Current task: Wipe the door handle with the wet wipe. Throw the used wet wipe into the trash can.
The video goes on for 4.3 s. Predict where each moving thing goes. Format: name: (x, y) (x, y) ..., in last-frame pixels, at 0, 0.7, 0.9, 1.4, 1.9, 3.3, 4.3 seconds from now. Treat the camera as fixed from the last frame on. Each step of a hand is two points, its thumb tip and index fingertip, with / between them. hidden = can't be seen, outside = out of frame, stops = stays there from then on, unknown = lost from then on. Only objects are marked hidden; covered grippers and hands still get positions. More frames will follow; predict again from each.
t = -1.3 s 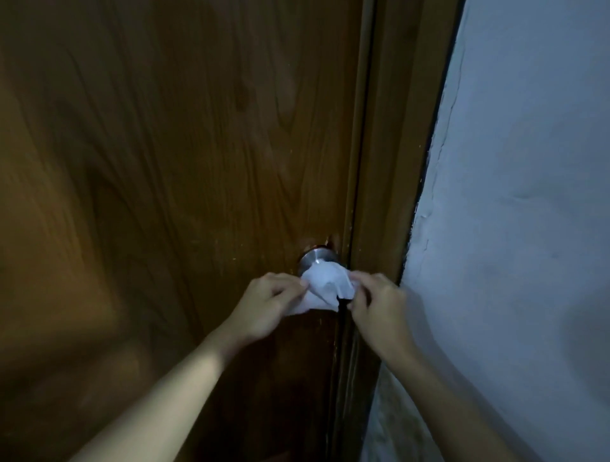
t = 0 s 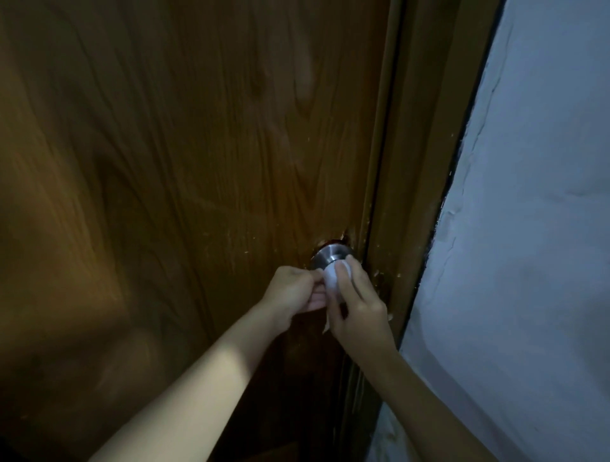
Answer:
white wet wipe: (335, 276) (335, 279) (337, 284) (342, 302) (353, 300) outside outside
left hand: (320, 271)/(332, 277) (332, 283)/(332, 268) (330, 282)/(324, 273) (339, 291)/(328, 279) (347, 290)/(342, 277) outside outside
right hand: (328, 288)/(335, 262) (339, 284)/(355, 266) (345, 290)/(358, 270) (347, 299)/(345, 283) (353, 296)/(365, 274) outside outside

